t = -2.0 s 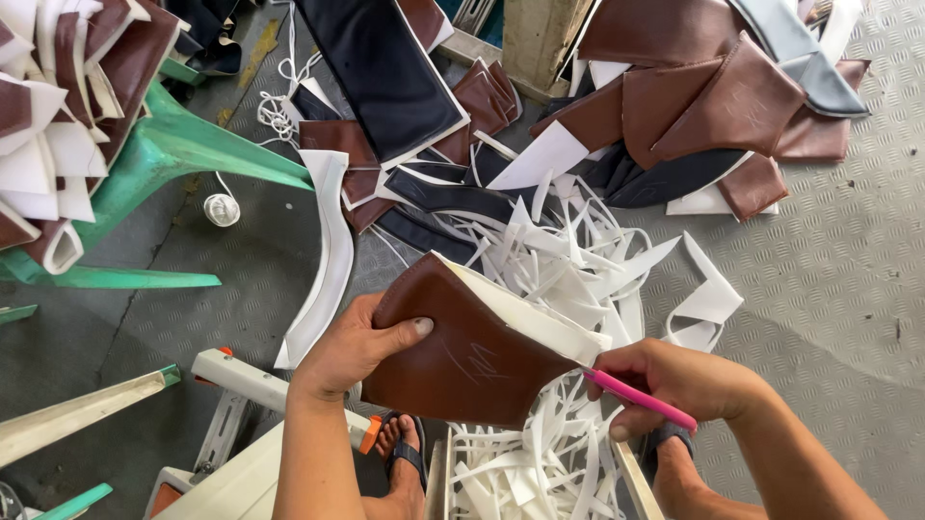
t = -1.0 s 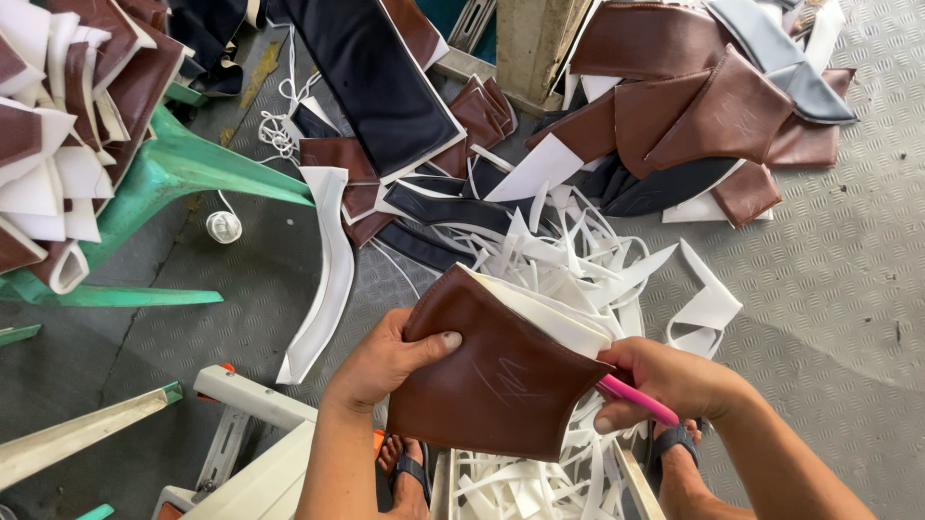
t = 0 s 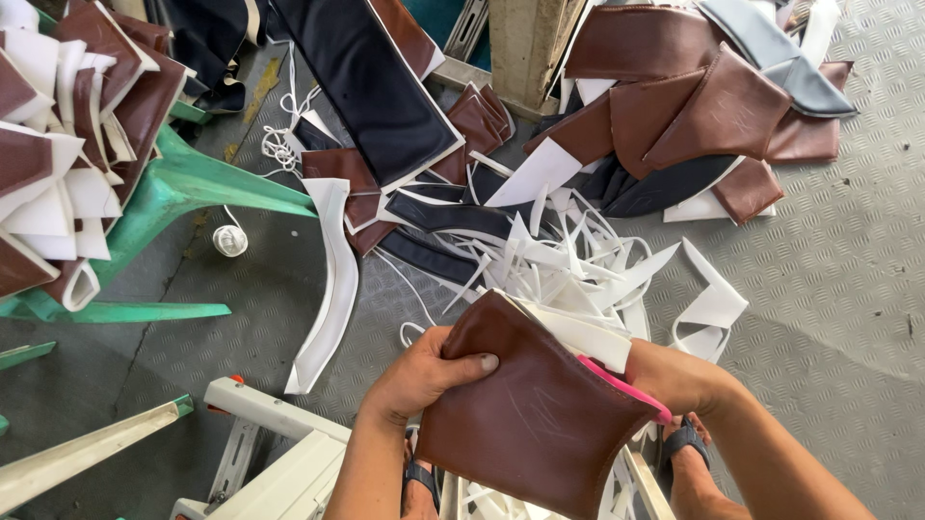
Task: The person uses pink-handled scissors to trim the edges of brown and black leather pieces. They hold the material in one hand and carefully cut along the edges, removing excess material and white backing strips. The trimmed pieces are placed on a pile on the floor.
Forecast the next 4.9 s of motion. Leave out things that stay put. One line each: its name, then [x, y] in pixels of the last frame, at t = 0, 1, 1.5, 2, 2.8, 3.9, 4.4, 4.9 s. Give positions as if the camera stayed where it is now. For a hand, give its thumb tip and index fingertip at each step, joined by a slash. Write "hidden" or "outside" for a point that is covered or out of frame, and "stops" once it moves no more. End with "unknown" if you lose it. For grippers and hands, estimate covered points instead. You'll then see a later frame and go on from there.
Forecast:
pink-handled scissors: [590, 365] [580, 361] [569, 360] [573, 373] [609, 386] [628, 281] [630, 277] [655, 301]
brown leather panel with chalk mark: [532, 404] [544, 418] [524, 431] [545, 437] [519, 350] [491, 246] [450, 242] [540, 327]
left hand: [491, 363]/[502, 355] [507, 375]/[519, 368] [486, 385]/[512, 352] [486, 394]/[517, 350] [436, 309]/[452, 292] [462, 293]/[462, 276] [425, 285]/[422, 263] [514, 329]/[512, 329]
right hand: [584, 401]/[555, 362] [577, 405]/[561, 391] [589, 421]/[574, 393] [607, 451]/[567, 406] [574, 398]/[562, 389] [573, 314]/[589, 285] [581, 320]/[592, 287] [610, 338]/[614, 314]

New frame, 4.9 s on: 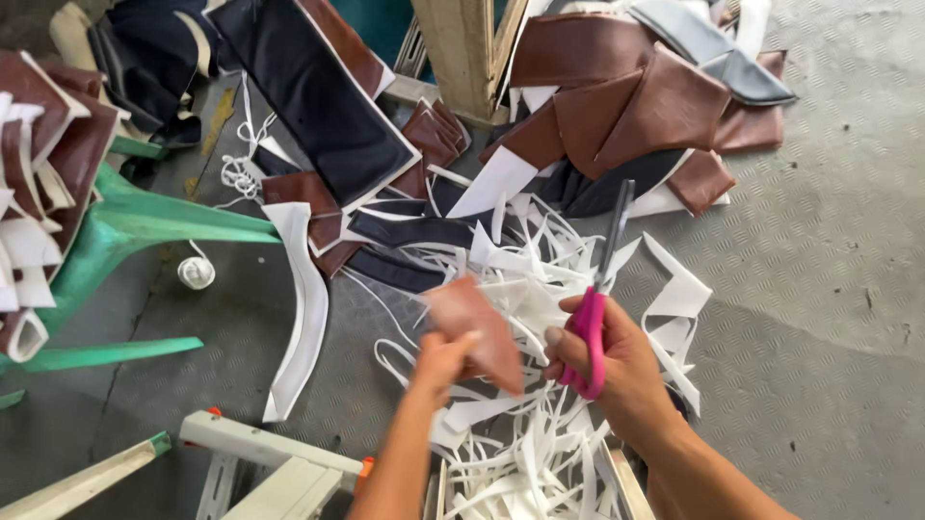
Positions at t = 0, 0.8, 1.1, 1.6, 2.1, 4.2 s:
pink-handled scissors: [596, 293] [689, 379] [768, 436] [806, 455] [830, 471] hidden
brown leather panel with chalk mark: [477, 332] [670, 133] stops
long curved black leather piece: [413, 231] [413, 231] [413, 231] [413, 231] [413, 231] [429, 267]
bunch of white backing scraps: [532, 296] [479, 342] [501, 360] [508, 430] [503, 466] [487, 458]
left hand: [478, 332]/[477, 333] [479, 461]/[479, 434] [533, 438]/[532, 431] [519, 514]/[525, 490] [523, 473]/[528, 434] [475, 285]/[480, 287]
right hand: [555, 334]/[560, 310] [611, 399]/[614, 373] [580, 438]/[585, 419] [592, 442]/[599, 426] [592, 442]/[599, 426] unknown

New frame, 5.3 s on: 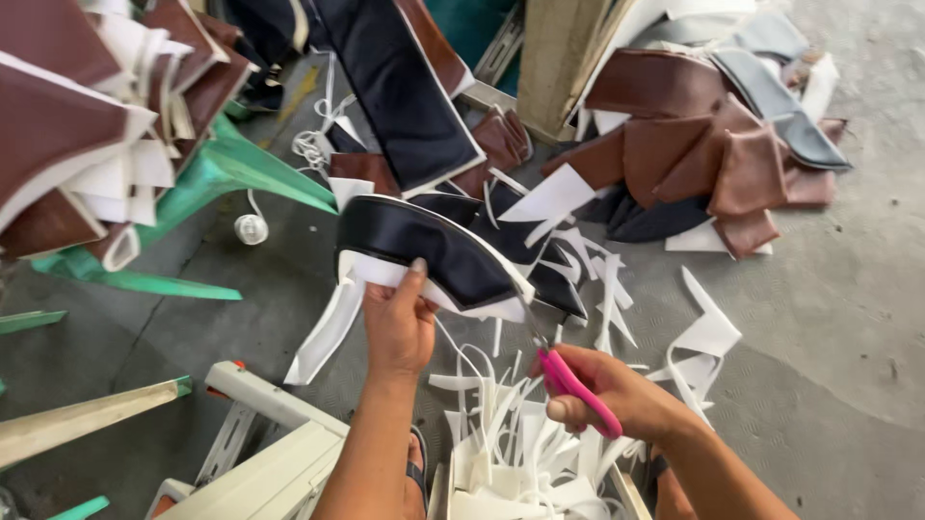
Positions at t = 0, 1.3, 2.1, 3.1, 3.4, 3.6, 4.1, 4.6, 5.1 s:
pink-handled scissors: [546, 354] [547, 354] [553, 357] [570, 351] [574, 350] [581, 347] [581, 352] [571, 358] [579, 356]
long curved black leather piece: [426, 248] [448, 242] [461, 243] [528, 261] [542, 271] [556, 277] [557, 290] [535, 283] [556, 292]
left hand: [425, 269]/[414, 248] [456, 270]/[444, 248] [466, 273]/[457, 245] [515, 308]/[512, 272] [522, 315]/[519, 279] [531, 327]/[530, 290] [499, 300]/[520, 276] [503, 291]/[492, 258] [521, 302]/[514, 272]
right hand: [552, 413]/[534, 385] [554, 402]/[533, 389] [564, 403]/[541, 393] [580, 396]/[556, 388] [583, 394]/[567, 389] [597, 392]/[579, 391] [594, 404]/[585, 401] [586, 410]/[552, 389] [591, 400]/[566, 389]

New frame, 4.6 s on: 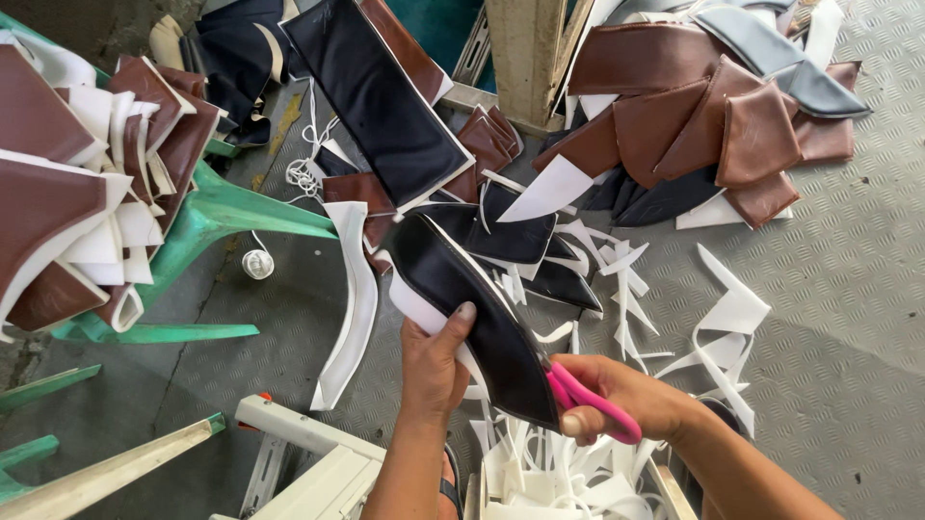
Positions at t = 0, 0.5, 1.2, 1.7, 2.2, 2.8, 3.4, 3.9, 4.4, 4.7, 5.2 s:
long curved black leather piece: [477, 311] [493, 321] [507, 320] [496, 349] [461, 296] [488, 315] [503, 319] [499, 326] [478, 297] stops
left hand: [470, 306]/[456, 272] [491, 315]/[481, 283] [516, 339]/[512, 305] [438, 301]/[479, 281] [462, 305]/[436, 268] [484, 317]/[464, 282] [509, 336]/[502, 300] [472, 315]/[479, 285] [484, 316]/[473, 282] [489, 320]/[480, 290] [490, 325]/[468, 277]
right hand: [565, 426]/[537, 400] [570, 415]/[551, 399] [576, 406]/[551, 390] [585, 435]/[563, 421] [568, 429]/[544, 408] [566, 419]/[557, 403] [574, 408]/[565, 395] [571, 416]/[557, 403] [567, 422]/[531, 394] [563, 420]/[544, 404] [557, 413]/[541, 400]

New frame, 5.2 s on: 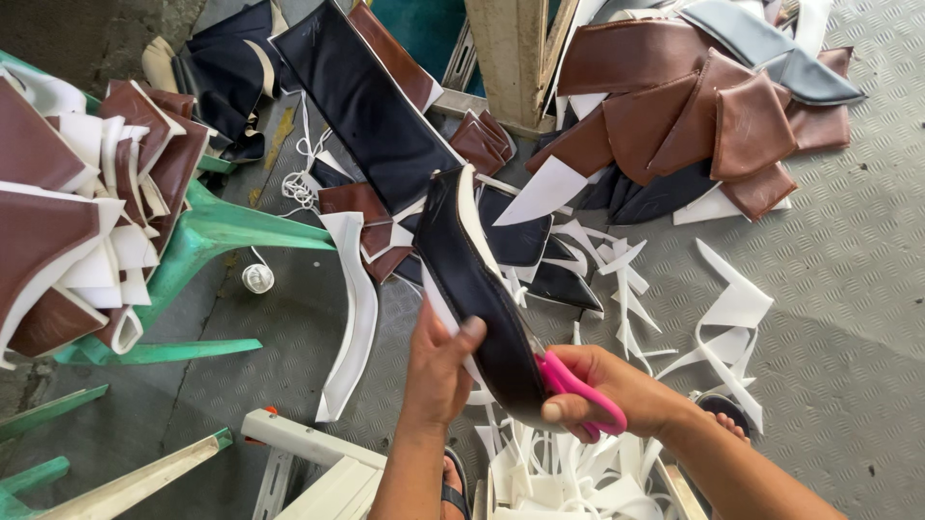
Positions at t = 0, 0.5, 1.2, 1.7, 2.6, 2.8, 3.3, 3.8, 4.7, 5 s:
pink-handled scissors: [541, 355] [546, 360] [559, 349] [567, 335] [567, 335] [566, 332] [574, 327] [534, 349] [551, 364] [543, 369]
long curved black leather piece: [474, 296] [478, 285] [505, 295] [527, 297] [532, 317] [531, 318] [544, 329] [499, 344] [459, 325] [460, 335]
left hand: [479, 324]/[456, 277] [483, 318]/[449, 266] [513, 344]/[490, 288] [534, 360]/[518, 303] [549, 392]/[539, 336] [549, 392]/[540, 337] [558, 409]/[550, 349] [489, 323]/[484, 291] [461, 335]/[457, 308] [461, 335]/[463, 315]
right hand: [548, 410]/[533, 398] [548, 412]/[530, 393] [557, 396]/[539, 381] [556, 382]/[537, 354] [559, 387]/[531, 336] [558, 385]/[532, 339] [559, 375]/[544, 344] [531, 397]/[525, 376] [576, 431]/[552, 397] [571, 432]/[545, 401]

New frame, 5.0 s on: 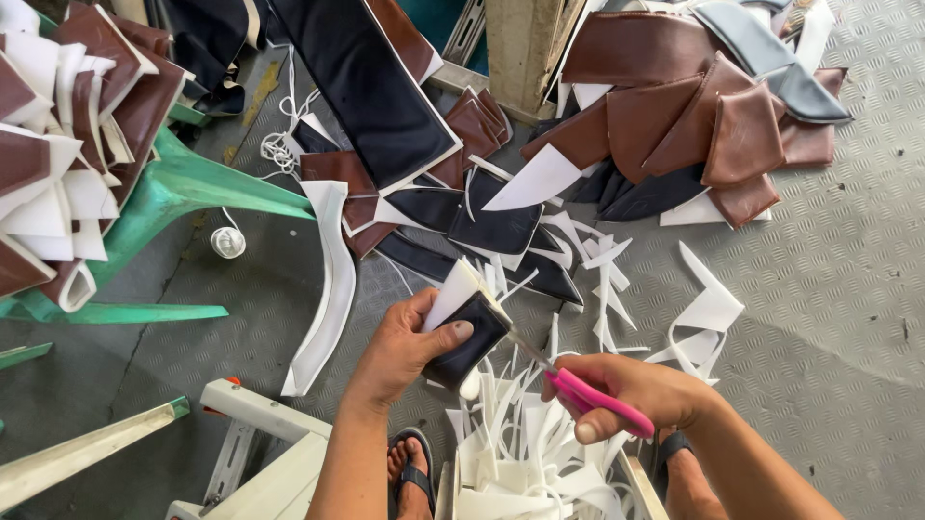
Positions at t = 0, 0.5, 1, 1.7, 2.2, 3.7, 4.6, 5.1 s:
pink-handled scissors: [551, 371] [552, 362] [550, 363] [556, 355] [560, 352] [527, 361] [549, 357] [556, 354]
long curved black leather piece: [467, 329] [485, 335] [495, 351] [507, 326] [511, 269] [442, 280] [478, 296] [489, 298]
left hand: [468, 329]/[471, 308] [488, 338]/[488, 309] [498, 353]/[503, 321] [506, 344]/[496, 311] [467, 298]/[530, 303] [457, 294]/[432, 257] [501, 320]/[488, 284] [510, 325]/[498, 286]
right hand: [580, 439]/[547, 403] [575, 426]/[548, 395] [566, 426]/[546, 393] [551, 408]/[549, 387] [548, 419]/[545, 388] [531, 422]/[525, 396] [546, 415]/[538, 391] [565, 416]/[546, 394]

